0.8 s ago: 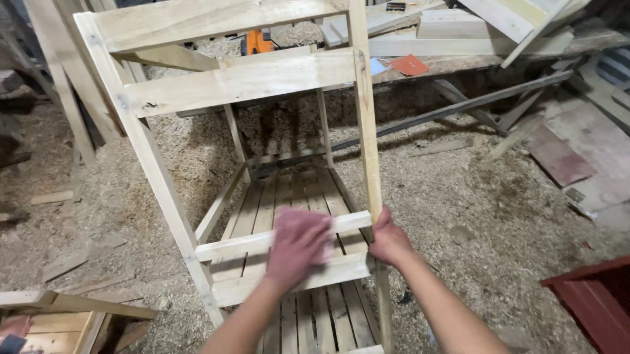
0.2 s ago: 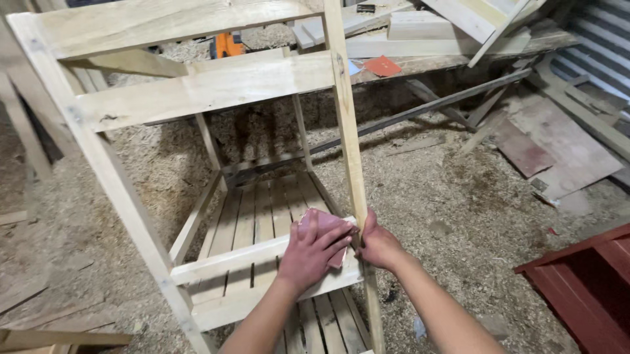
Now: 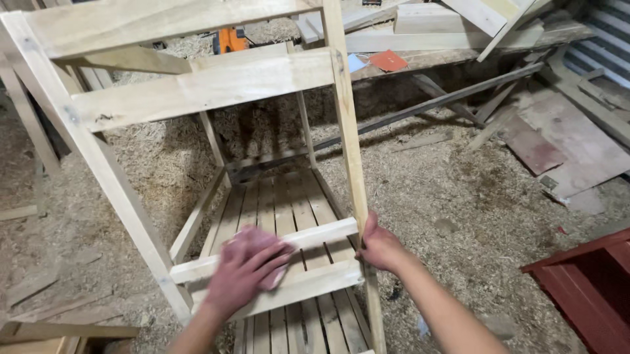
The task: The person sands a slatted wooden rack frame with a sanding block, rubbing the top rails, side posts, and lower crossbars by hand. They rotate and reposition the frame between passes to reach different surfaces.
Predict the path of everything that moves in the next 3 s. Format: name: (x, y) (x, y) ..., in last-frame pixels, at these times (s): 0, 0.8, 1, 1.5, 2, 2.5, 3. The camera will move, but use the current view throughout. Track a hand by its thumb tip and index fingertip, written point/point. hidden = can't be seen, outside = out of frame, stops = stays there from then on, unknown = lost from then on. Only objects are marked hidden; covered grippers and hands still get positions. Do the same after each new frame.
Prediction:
pinkish-red sanding block: (261, 256) (310, 238) (245, 255) (265, 247) (228, 255) (246, 257) (209, 259)
left hand: (273, 266)/(296, 247) (323, 271)/(343, 236) (266, 270)/(287, 249) (290, 263)/(303, 241) (250, 268)/(276, 246) (259, 267)/(271, 244) (235, 259)/(218, 250)
right hand: (355, 253)/(374, 207) (354, 253)/(370, 208) (352, 252)/(368, 208) (353, 250)/(367, 207) (352, 246)/(364, 204) (355, 234)/(367, 199) (303, 219)/(299, 215)

